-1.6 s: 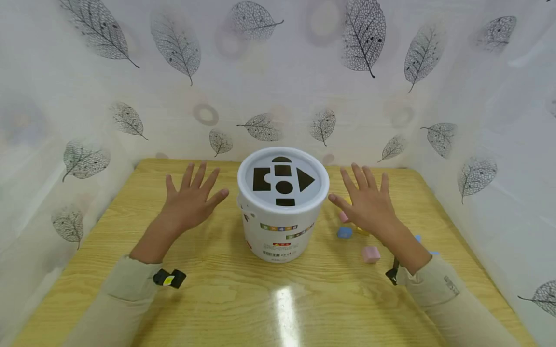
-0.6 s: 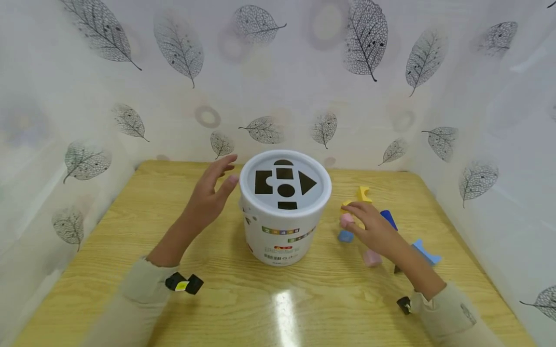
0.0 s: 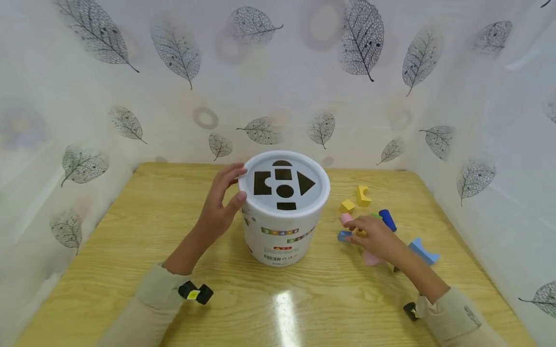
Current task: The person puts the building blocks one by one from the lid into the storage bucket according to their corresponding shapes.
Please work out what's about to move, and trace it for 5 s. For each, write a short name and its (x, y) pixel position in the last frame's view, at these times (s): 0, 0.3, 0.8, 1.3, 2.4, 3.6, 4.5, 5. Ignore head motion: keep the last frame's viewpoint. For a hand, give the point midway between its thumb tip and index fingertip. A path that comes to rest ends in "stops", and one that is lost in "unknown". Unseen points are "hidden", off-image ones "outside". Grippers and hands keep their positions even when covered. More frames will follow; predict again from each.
light blue rectangular block: (344, 235) (344, 235) (344, 236) (344, 224) (311, 192) (289, 203) hidden hidden
right hand: (346, 235) (347, 236) (347, 237) (345, 224) (316, 190) (292, 202) (322, 188) (349, 189)

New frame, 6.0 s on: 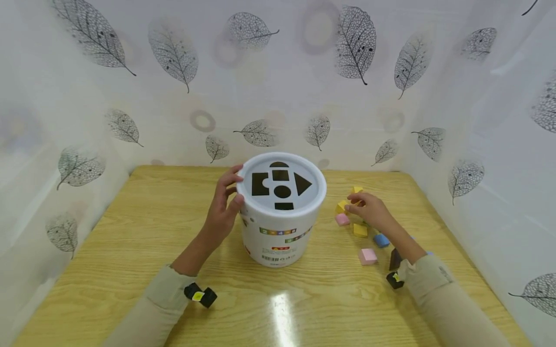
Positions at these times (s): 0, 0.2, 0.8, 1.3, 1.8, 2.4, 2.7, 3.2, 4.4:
yellow cube block: (343, 207) (343, 207) (343, 206) (345, 201) (348, 180) (332, 159) (308, 161) (283, 167) hidden
right hand: (347, 204) (346, 205) (345, 205) (346, 199) (349, 179) (333, 159) (310, 159) (286, 164) (288, 170)

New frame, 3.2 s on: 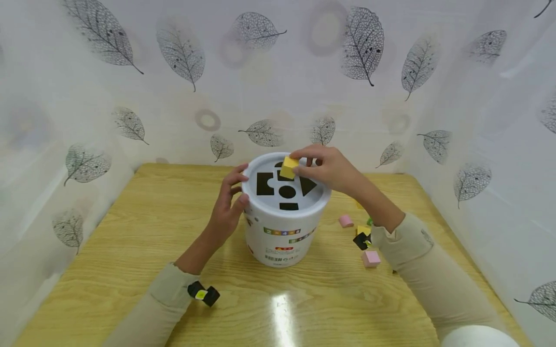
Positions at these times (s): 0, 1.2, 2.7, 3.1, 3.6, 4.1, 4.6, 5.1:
right hand: (292, 164) (294, 170) (360, 181) (364, 189) (364, 192) (364, 194) (360, 196) (355, 192)

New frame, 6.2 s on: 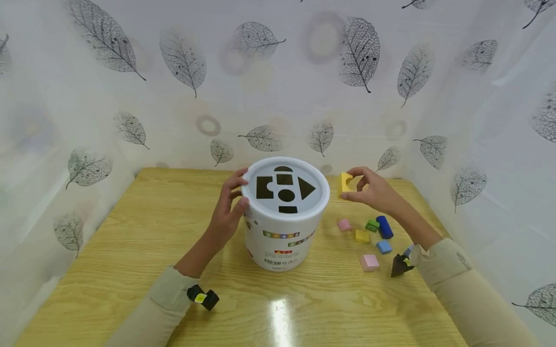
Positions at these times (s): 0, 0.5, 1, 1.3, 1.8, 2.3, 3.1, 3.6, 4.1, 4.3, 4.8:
yellow arch block: (347, 183) (347, 172) (319, 170) (290, 173) (272, 178) (265, 181) (264, 185) hidden hidden hidden hidden
right hand: (345, 184) (344, 172) (318, 169) (289, 173) (268, 178) (261, 182) (264, 185) (277, 178) (322, 168) (335, 176) (343, 204)

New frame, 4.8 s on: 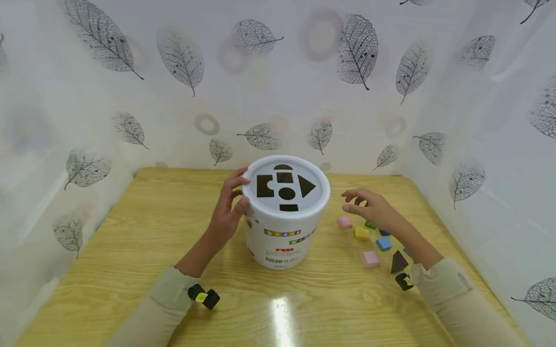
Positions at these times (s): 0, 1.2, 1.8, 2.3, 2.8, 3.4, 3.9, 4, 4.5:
right hand: (342, 201) (343, 221) (342, 221) (342, 224) (343, 223) (342, 226) (341, 225) (341, 224) (340, 220)

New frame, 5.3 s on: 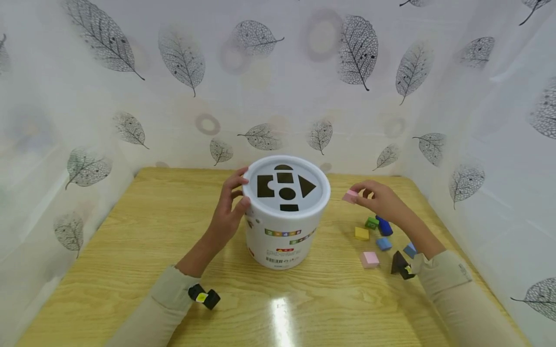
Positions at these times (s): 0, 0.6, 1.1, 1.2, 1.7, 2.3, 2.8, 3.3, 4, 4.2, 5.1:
pink semicircular block: (350, 197) (342, 161) (305, 155) (299, 157) (283, 161) (281, 165) hidden hidden hidden hidden hidden
right hand: (351, 196) (342, 161) (304, 156) (298, 157) (282, 161) (281, 166) (285, 163) (319, 166) (355, 194) (363, 202) (372, 220)

